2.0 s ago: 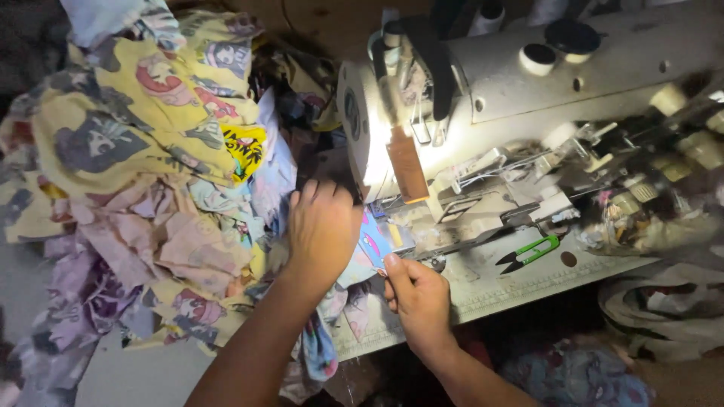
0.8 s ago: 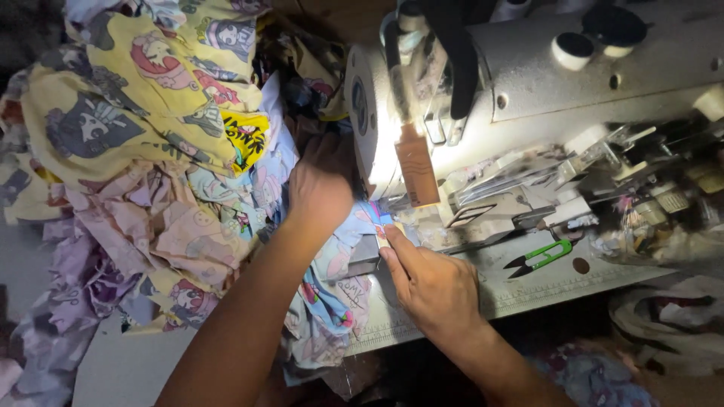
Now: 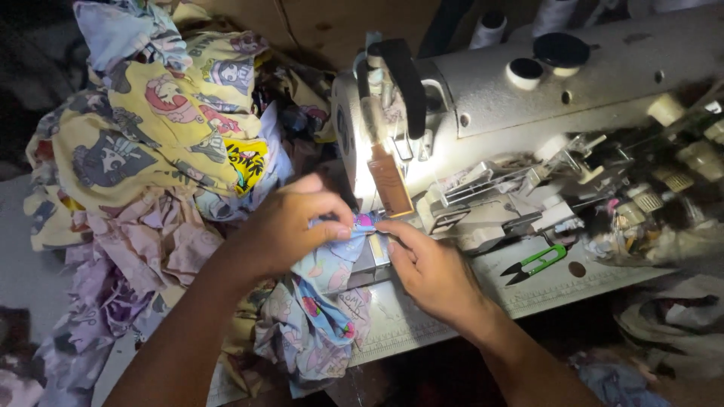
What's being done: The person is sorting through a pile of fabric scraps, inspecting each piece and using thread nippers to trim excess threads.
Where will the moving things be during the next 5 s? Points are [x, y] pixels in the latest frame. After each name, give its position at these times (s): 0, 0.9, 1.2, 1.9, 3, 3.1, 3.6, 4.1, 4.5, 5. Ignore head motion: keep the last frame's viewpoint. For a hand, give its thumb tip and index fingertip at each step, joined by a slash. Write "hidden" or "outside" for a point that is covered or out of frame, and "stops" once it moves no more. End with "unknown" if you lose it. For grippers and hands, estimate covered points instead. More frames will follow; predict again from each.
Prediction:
light blue cartoon-print garment: [324, 292] [333, 268] [346, 292] [338, 280] [350, 310] [362, 234] [368, 240] [315, 279] [311, 286] [337, 290]
left hand: [350, 228]/[344, 225] [325, 305]/[325, 278] [383, 258]/[369, 260] [355, 239]/[348, 243] [358, 262]/[361, 270] [372, 274]/[367, 286] [369, 266]/[362, 280] [362, 254]/[360, 277] [323, 242]/[334, 246] [354, 213]/[347, 213]
right hand: [396, 245]/[376, 230] [380, 290]/[383, 305] [372, 288]/[383, 298] [374, 277]/[377, 261] [382, 278]/[378, 264] [389, 280]/[378, 265] [389, 277]/[383, 262] [392, 279]/[387, 250] [596, 290]/[586, 266] [622, 306]/[599, 298]

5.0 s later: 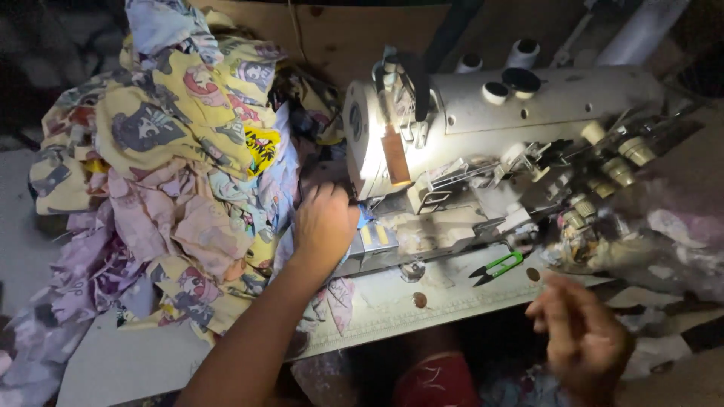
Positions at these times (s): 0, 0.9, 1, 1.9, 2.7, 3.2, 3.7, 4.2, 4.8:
light blue cartoon-print garment: [328, 277] [326, 276] [323, 269] [320, 293] [317, 284] [352, 305] [319, 284] [351, 312] [398, 365]
green thread nippers: [498, 267] [498, 267] [498, 267] [372, 248] [396, 259] [412, 287] [380, 288] [440, 289] [486, 274]
left hand: [348, 208]/[342, 209] [356, 205]/[339, 211] [353, 207]/[335, 218] [319, 248]/[314, 258] [333, 302]/[331, 305] [347, 284]/[345, 295] [361, 304]/[356, 312] [345, 317]/[346, 276] [346, 258]/[356, 243]
right hand: [568, 284]/[551, 280] outside/[711, 164] [708, 186]/[686, 184] [369, 258]/[375, 240] [368, 259]/[370, 271] [393, 295]/[393, 266] [378, 297]/[384, 287] [437, 298]/[435, 286] [462, 355]/[457, 336]

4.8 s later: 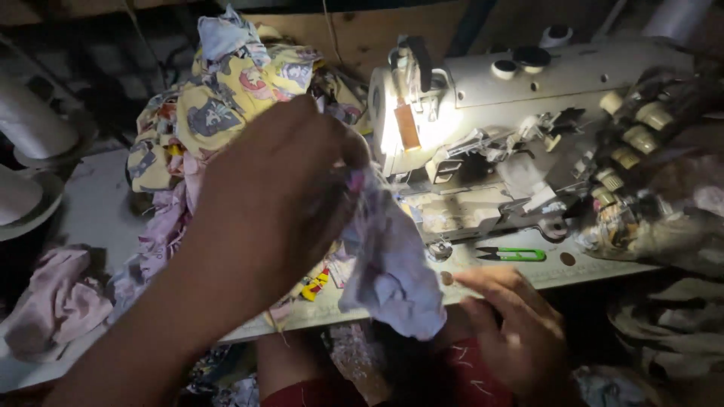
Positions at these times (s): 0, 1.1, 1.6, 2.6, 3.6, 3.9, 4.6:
light blue cartoon-print garment: [387, 258] [322, 260] [327, 252] [336, 257] [374, 260] [372, 253] [369, 253]
left hand: [352, 185]/[356, 167] [391, 276]/[378, 275] [366, 266]/[367, 277] [364, 305]/[376, 278] [381, 198]/[370, 196] [378, 193]/[385, 163] [377, 199]/[372, 141]
right hand: [464, 295]/[459, 279] [421, 292]/[421, 308] [402, 294]/[398, 289] [394, 301]/[395, 280] [405, 244]/[400, 267] [407, 249]/[397, 270] [405, 260]/[402, 282]

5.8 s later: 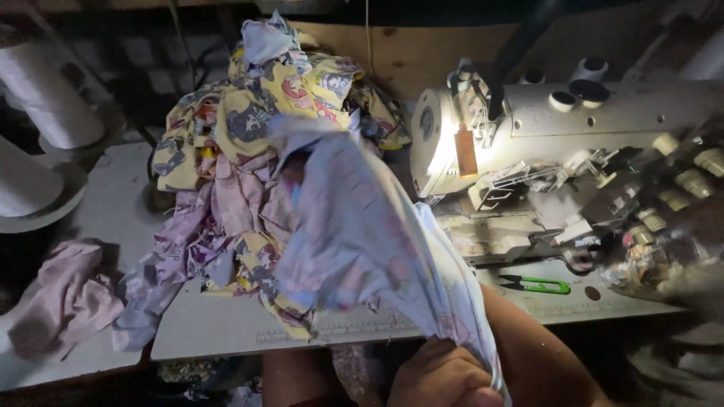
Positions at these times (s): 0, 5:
light blue cartoon-print garment: [368, 232] [383, 286]
right hand: [351, 271]/[353, 273] [425, 267]/[409, 272]

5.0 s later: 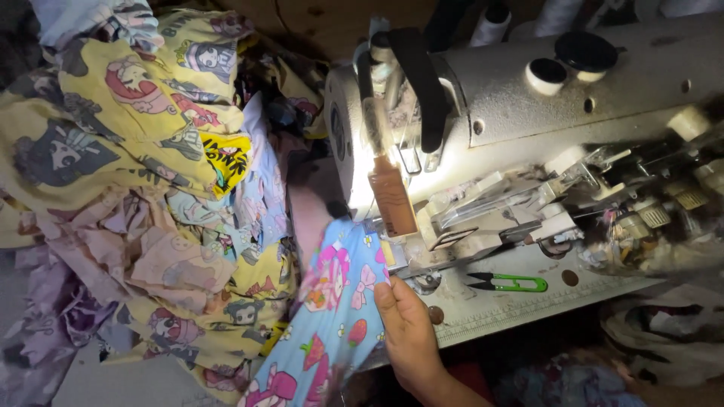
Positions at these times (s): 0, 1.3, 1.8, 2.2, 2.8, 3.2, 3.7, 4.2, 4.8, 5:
light blue cartoon-print garment: [330, 317] [318, 327] [296, 324] [277, 309] [325, 295] [327, 294] [294, 308] [313, 332] [318, 354] [294, 353]
green thread nippers: [508, 283] [508, 283] [508, 283] [508, 283] [508, 283] [508, 283] [493, 282] [375, 275] [399, 299] [404, 325]
right hand: [380, 286]/[362, 290] [381, 289]/[365, 297] [383, 284]/[374, 305] [380, 270]/[376, 304] [518, 366]/[507, 363] [385, 298]/[386, 296] [508, 292]/[504, 274] [375, 288]/[377, 267] [375, 320]/[365, 242] [366, 335]/[379, 335]

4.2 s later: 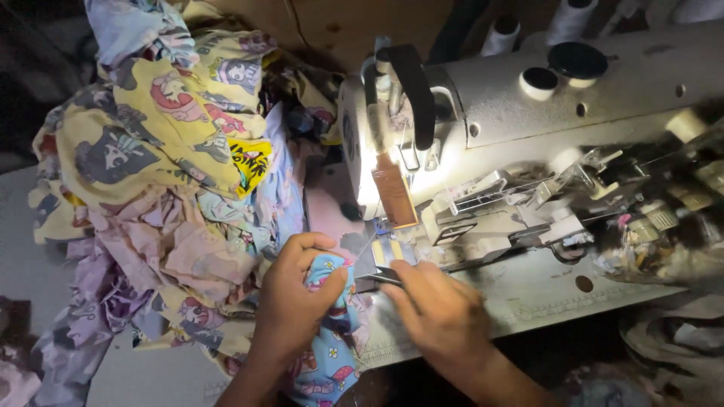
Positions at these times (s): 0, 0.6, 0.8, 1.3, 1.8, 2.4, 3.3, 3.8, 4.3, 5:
light blue cartoon-print garment: [328, 328] [331, 346] [309, 345] [292, 349] [283, 350] [325, 376] [335, 379] [316, 338] [325, 345] outside
green thread nippers: [387, 275] [409, 297] [414, 321] [460, 309] [441, 338] [417, 355] [405, 336] [474, 315] [528, 306] [528, 306]
left hand: [341, 272]/[335, 249] [344, 296]/[348, 305] [359, 327]/[355, 338] [375, 367]/[411, 354] [370, 362]/[404, 344] [376, 350]/[378, 321] [359, 303]/[354, 272] [283, 256]/[269, 240] [332, 405]/[329, 401] outside
right hand: [387, 288]/[389, 268] [385, 315]/[379, 243] [377, 330]/[390, 332] [429, 319]/[435, 260] [406, 335]/[399, 350] [374, 360]/[374, 333] [383, 340]/[384, 326] [453, 313]/[455, 294] outside outside

